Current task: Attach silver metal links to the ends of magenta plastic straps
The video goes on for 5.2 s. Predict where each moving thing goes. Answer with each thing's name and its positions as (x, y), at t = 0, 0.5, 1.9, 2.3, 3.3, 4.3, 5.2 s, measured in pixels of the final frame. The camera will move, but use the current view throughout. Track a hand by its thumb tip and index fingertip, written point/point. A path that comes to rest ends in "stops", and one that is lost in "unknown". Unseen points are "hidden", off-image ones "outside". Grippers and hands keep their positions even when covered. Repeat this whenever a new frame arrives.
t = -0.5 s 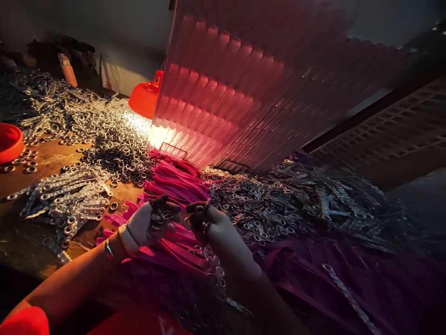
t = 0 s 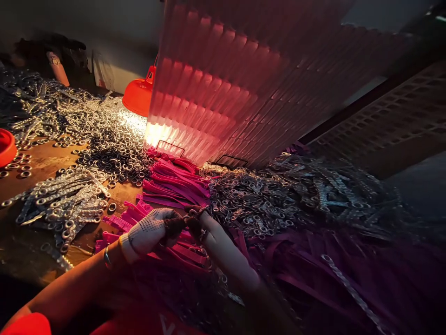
handful of metal rings: (169, 238) hidden hidden (182, 227) hidden (179, 244) (186, 254)
silver metal link: (188, 221) (188, 241) (230, 225) (209, 221) (192, 231) hidden hidden
magenta plastic strap: hidden hidden (187, 191) (198, 226) (187, 232) (191, 222) hidden
silver metal link: hidden hidden hidden hidden hidden (254, 192) (200, 226)
left hand: (187, 219)/(179, 233) (189, 235)/(184, 243) (203, 209)/(204, 209) (204, 215)/(199, 221) (198, 230)/(188, 240) (201, 233)/(200, 236) (206, 248)/(206, 252)
right hand: (187, 221)/(180, 214) (197, 254)/(195, 255) (233, 236)/(222, 227) (217, 236)/(207, 231) (205, 241)/(196, 239) (256, 199)/(250, 199) (197, 230)/(189, 213)

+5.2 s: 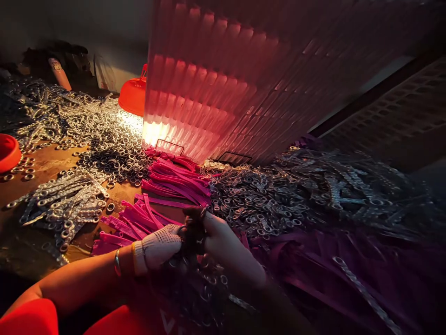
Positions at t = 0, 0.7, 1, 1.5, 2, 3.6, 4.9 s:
handful of metal rings: (180, 254) hidden hidden hidden hidden (152, 228) hidden
silver metal link: (192, 226) (186, 238) (191, 237) (228, 221) (210, 217) (221, 234) hidden
magenta plastic strap: hidden hidden hidden (178, 195) (179, 215) (186, 223) hidden
left hand: (200, 249)/(200, 252) (189, 234)/(184, 242) (193, 237)/(186, 242) (198, 210)/(200, 210) (203, 209)/(196, 217) (171, 214)/(172, 216) (188, 242)/(183, 248)
right hand: (192, 229)/(184, 213) (199, 247)/(184, 235) (200, 253)/(195, 253) (222, 229)/(213, 219) (212, 234)/(201, 224) unknown

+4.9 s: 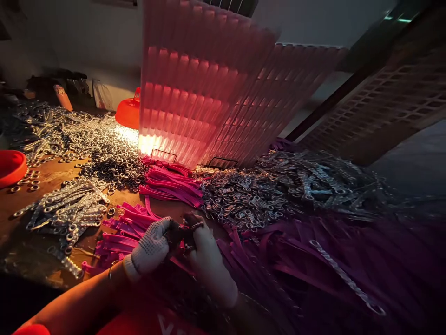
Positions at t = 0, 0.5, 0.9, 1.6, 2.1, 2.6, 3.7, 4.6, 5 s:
handful of metal rings: hidden hidden hidden hidden hidden hidden (161, 221) (167, 253) (165, 261)
silver metal link: (183, 229) (201, 223) (203, 221) (193, 220) (185, 232) (190, 224) hidden hidden hidden
magenta plastic strap: hidden hidden (173, 188) (181, 224) (176, 240) (181, 238) (177, 214) hidden hidden
silver metal link: hidden hidden hidden hidden hidden hidden (229, 185) (188, 226) (186, 239)
left hand: (182, 230)/(178, 237) (191, 211)/(191, 214) (200, 192)/(201, 192) (191, 221)/(185, 227) (182, 233)/(181, 243) (185, 228)/(186, 235) (172, 198)/(177, 210) (185, 229)/(186, 234) (183, 240)/(183, 243)
right hand: (187, 237)/(181, 221) (200, 227)/(196, 234) (206, 230)/(197, 217) (204, 233)/(197, 231) (195, 241)/(190, 240) (195, 233)/(190, 231) (230, 193)/(226, 193) (185, 240)/(176, 219) (185, 236)/(184, 222)

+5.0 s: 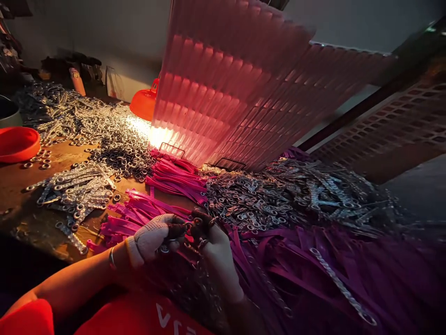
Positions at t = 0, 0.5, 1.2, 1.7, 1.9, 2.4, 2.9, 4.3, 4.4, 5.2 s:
handful of metal rings: (168, 246) (159, 233) hidden hidden hidden hidden (165, 210) hidden hidden (172, 208)
silver metal link: (190, 228) (188, 220) (188, 216) (209, 205) (213, 206) (207, 209) (198, 242) (192, 230) (191, 230) hidden
magenta plastic strap: hidden hidden hidden (176, 183) (177, 182) (192, 195) (184, 220) (180, 234) (180, 234) (187, 211)
left hand: (188, 229)/(186, 232) (173, 209)/(180, 214) (187, 210)/(181, 216) (206, 185)/(205, 186) (206, 182)/(205, 183) (197, 228)/(201, 229) (181, 193)/(186, 198) (191, 232)/(191, 243) (192, 232)/(192, 243) (183, 195)/(189, 200)
right hand: (190, 226)/(189, 213) (192, 217)/(188, 213) (191, 228)/(187, 225) (208, 211)/(202, 203) (214, 212)/(205, 203) (199, 211)/(191, 209) (184, 252)/(177, 247) (195, 238)/(193, 243) (194, 238)/(193, 243) (238, 192)/(232, 192)

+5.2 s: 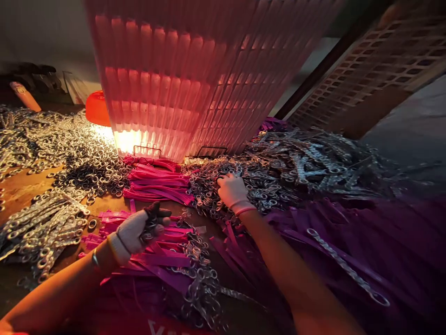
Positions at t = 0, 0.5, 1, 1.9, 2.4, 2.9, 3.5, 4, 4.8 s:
handful of metal rings: (149, 231) (153, 231) (159, 254) (144, 274) hidden hidden hidden hidden hidden
silver metal link: (222, 181) (203, 197) (166, 242) (168, 256) (166, 242) (183, 218) (178, 222) (183, 225) (170, 268)
magenta plastic strap: hidden hidden hidden hidden hidden (156, 189) (160, 190) (161, 211) (152, 262)
left hand: (160, 211)/(168, 215) (159, 215)/(166, 212) (166, 231)/(172, 233) (165, 250)/(159, 258) (162, 240)/(162, 244) (137, 186)/(138, 189) (142, 183)/(143, 184) (148, 198)/(152, 197) (147, 252)/(166, 247)
right hand: (222, 187)/(217, 187) (208, 204)/(197, 195) (173, 253)/(154, 238) (172, 254)/(165, 247) (179, 253)/(170, 249) (183, 220)/(178, 222) (170, 230)/(167, 234) (177, 228)/(172, 212) (152, 281)/(149, 289)

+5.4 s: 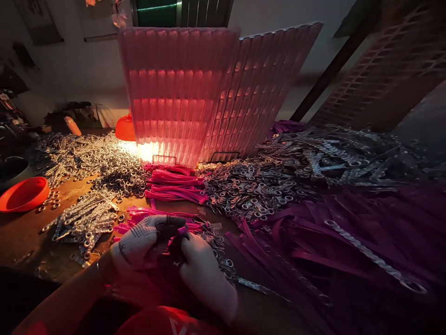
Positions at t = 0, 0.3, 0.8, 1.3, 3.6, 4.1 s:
handful of metal rings: hidden hidden hidden hidden (147, 225) (168, 235)
silver metal link: (178, 239) (177, 242) (188, 261) (194, 263) hidden hidden
magenta plastic strap: (167, 247) (165, 252) (175, 275) (182, 279) (172, 222) hidden
left hand: (180, 235)/(185, 227) (178, 236)/(181, 232) (189, 264)/(183, 271) (196, 271)/(199, 270) (154, 210)/(159, 206) (172, 215)/(179, 211)
right hand: (183, 252)/(175, 251) (185, 262)/(173, 260) (209, 271)/(197, 272) (214, 276)/(206, 280) unknown

